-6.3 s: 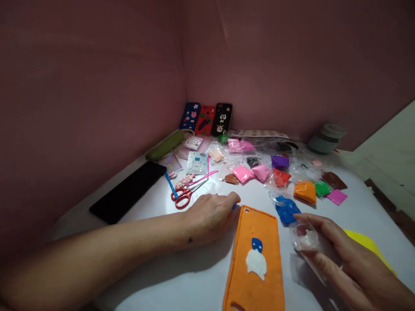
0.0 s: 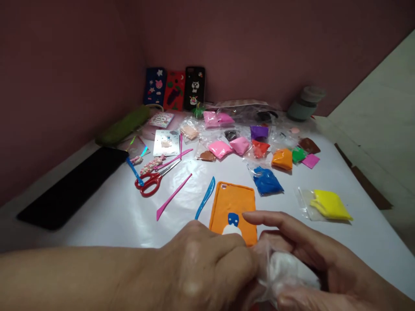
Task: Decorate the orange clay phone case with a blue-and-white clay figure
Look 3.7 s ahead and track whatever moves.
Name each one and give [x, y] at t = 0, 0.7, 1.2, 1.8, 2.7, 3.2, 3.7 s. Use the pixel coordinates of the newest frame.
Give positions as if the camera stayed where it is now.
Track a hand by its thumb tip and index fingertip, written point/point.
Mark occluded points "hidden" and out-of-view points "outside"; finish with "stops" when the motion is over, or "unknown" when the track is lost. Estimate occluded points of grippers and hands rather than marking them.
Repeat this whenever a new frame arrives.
clear bag of white clay: [287, 273] [290, 275] [292, 285] [300, 267] [322, 240] [318, 238] [296, 231]
small piece of white clay: hidden hidden hidden [256, 229] [257, 231] [256, 244] hidden
left hand: [259, 295]/[250, 290] [266, 270]/[255, 275] [246, 278]/[246, 307] [261, 225]/[255, 240] [253, 227]/[266, 252] [259, 253]/[274, 239] [264, 300]/[268, 273]
right hand: [275, 296]/[246, 220] [277, 298]/[245, 219] [271, 302]/[239, 224] [275, 285]/[246, 218] [277, 206]/[279, 210] [277, 203]/[274, 206] [277, 199]/[272, 189]

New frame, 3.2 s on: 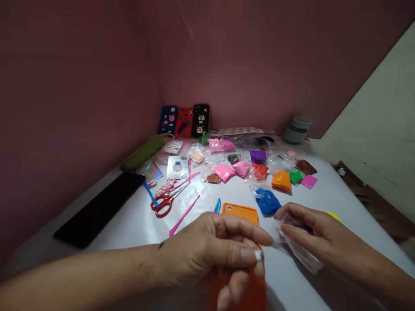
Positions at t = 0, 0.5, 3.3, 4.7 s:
clear bag of white clay: [300, 245] [288, 243] [276, 240] [276, 240]
small piece of white clay: [258, 255] hidden [255, 257] [255, 245]
left hand: [260, 261]/[272, 251] [264, 295]/[269, 279] [257, 258]/[255, 271] [259, 245]/[251, 266]
right hand: [280, 223]/[278, 226] [280, 219]/[276, 210] unknown

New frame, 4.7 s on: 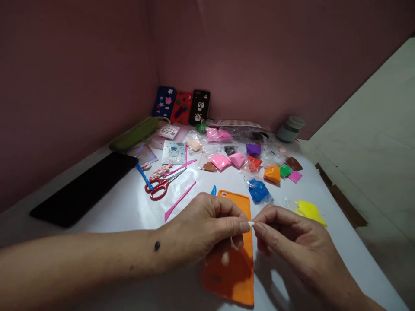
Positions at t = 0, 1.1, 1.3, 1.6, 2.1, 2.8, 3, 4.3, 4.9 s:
left hand: [256, 224]/[246, 242] [244, 227]/[238, 237] [246, 227]/[239, 238] [245, 224]/[243, 233] [243, 224]/[242, 234] [242, 224]/[244, 227] [242, 225]/[245, 217] [239, 202]/[239, 210] [245, 228]/[246, 228]
right hand: [254, 224]/[255, 238] [251, 218]/[251, 238] [248, 219]/[250, 238] [248, 217]/[250, 233] [246, 218]/[249, 235] [248, 220]/[248, 238] [248, 217]/[250, 234] [249, 214]/[253, 228] [244, 220]/[247, 234]

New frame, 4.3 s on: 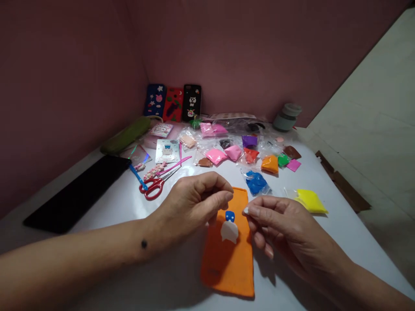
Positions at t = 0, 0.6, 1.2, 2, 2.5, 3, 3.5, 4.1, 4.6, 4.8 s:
small piece of white clay: [246, 211] [240, 217] [240, 217] [240, 216] [239, 217] [239, 218] [241, 214] [240, 217] [237, 219] [245, 210]
left hand: [232, 194]/[232, 202] [239, 220]/[241, 220] [235, 219]/[239, 219] [243, 218]/[238, 221] [242, 223]/[236, 222] [238, 222]/[236, 227] [235, 211]/[235, 217] [233, 216]/[237, 224] [234, 223]/[238, 222] [221, 201]/[229, 202]
right hand: [242, 205]/[247, 219] [237, 212]/[242, 226] [237, 213]/[242, 227] [237, 215]/[239, 227] [239, 218]/[239, 229] [238, 219]/[239, 233] [239, 212]/[244, 226] [239, 211]/[241, 225] [234, 217]/[240, 233] [240, 207]/[245, 221]

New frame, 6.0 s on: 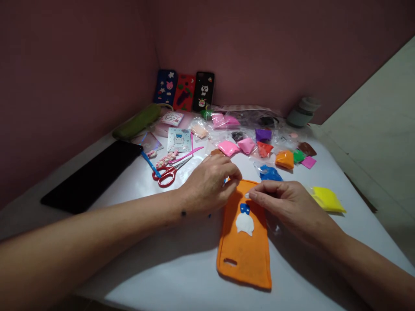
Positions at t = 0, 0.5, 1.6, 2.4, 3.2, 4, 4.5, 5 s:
orange clay phone case: [244, 232] [244, 232] [244, 232] [244, 232] [244, 232] [244, 232] [251, 231] [254, 223]
left hand: [234, 180]/[239, 184] [243, 194]/[244, 195] [243, 196]/[243, 202] [243, 195]/[239, 205] [241, 193]/[242, 201] [234, 185]/[231, 183] [236, 189]/[233, 181] [242, 180]/[239, 193]
right hand: [247, 192]/[250, 205] [248, 192]/[249, 205] [257, 185]/[254, 198] [257, 187]/[254, 199] [257, 187]/[254, 200] [260, 188]/[260, 184] [259, 192]/[268, 189] [264, 196]/[253, 173]

